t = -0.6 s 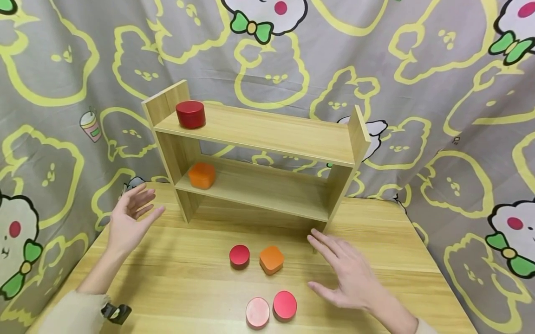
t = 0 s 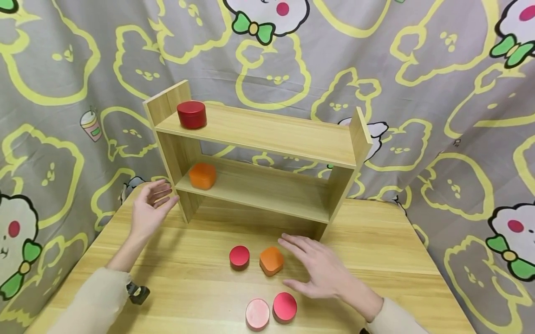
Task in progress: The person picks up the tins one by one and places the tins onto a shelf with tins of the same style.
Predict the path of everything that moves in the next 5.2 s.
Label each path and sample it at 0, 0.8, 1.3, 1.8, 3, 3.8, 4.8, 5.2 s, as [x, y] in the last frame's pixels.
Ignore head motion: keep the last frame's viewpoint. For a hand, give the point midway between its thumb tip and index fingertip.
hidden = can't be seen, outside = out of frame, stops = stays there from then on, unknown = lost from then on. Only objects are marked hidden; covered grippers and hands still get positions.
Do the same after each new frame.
orange square tin: [271, 261] [271, 261] [271, 262] [271, 263] [242, 225] [235, 202] [226, 182] [228, 182]
right hand: [281, 263] [267, 263] [267, 265] [267, 268] [236, 230] [230, 205] [221, 184] [225, 185]

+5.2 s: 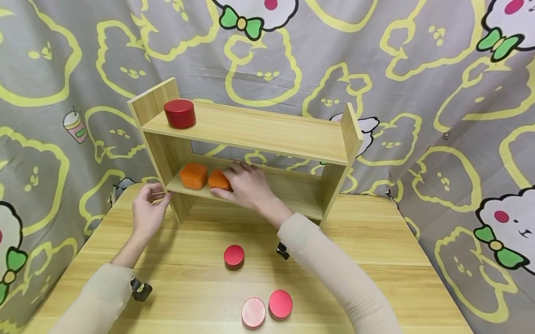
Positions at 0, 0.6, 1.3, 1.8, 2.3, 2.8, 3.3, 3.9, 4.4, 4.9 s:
red round tin: [253, 313] [253, 313] [253, 313] [253, 313] [253, 313] [253, 313] [253, 313] [253, 314] [252, 311] [248, 283]
right hand: [216, 185] [216, 182] [230, 190] [244, 208] [249, 247] [244, 297] [248, 314] [254, 321] [252, 317] [247, 289]

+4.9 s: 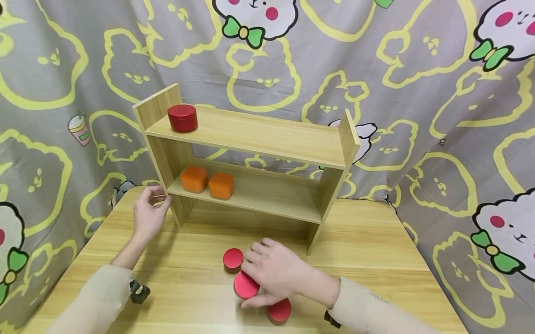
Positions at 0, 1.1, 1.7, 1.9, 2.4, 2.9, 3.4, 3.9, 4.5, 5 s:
red round tin: [247, 285] [228, 211] [217, 167] [217, 152] [210, 131] [210, 124] stops
right hand: [246, 291] [225, 213] [214, 170] [213, 154] [207, 132] [207, 124] [209, 122] [208, 123] [210, 120] [204, 134]

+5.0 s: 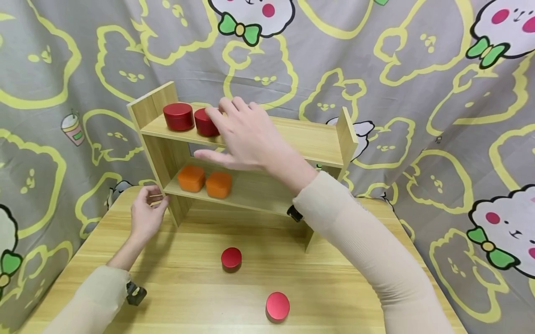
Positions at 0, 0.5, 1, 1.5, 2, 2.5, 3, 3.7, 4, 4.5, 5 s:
red round tin: [278, 307] [278, 307] [278, 307] [278, 307] [278, 307] [278, 307] [278, 309] [275, 299] [269, 286] [263, 261] [258, 234]
right hand: [200, 133] [207, 176] [222, 230] [240, 279] [261, 304] [271, 308] [275, 313] [274, 304] [268, 289] [262, 263] [255, 234]

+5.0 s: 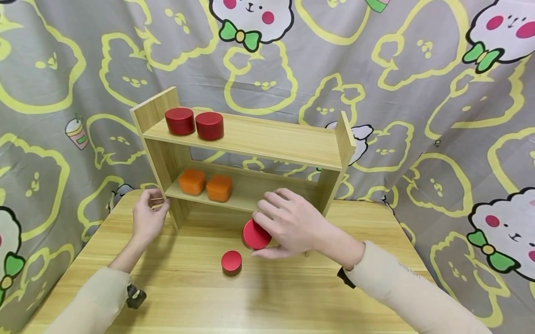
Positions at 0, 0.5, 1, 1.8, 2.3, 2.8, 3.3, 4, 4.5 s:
red round tin: [257, 235] [249, 197] [245, 162] [245, 134] [244, 131] stops
right hand: [254, 236] [247, 198] [243, 164] [245, 136] [244, 132] [244, 131] [244, 130] [240, 131] [243, 160]

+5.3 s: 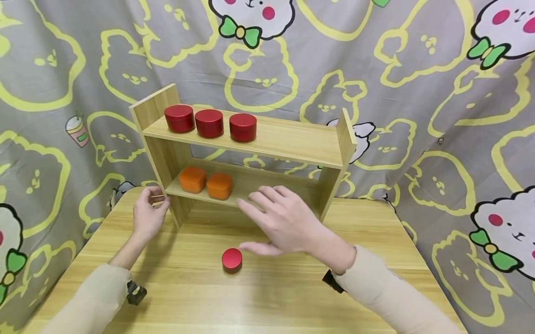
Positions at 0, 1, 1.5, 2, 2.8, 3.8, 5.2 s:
red round tin: [232, 261] [232, 261] [231, 260] [231, 260] [231, 264] [236, 244] [261, 166]
right hand: [237, 224] [226, 260] [228, 261] [230, 264] [233, 266] [238, 247] [262, 168]

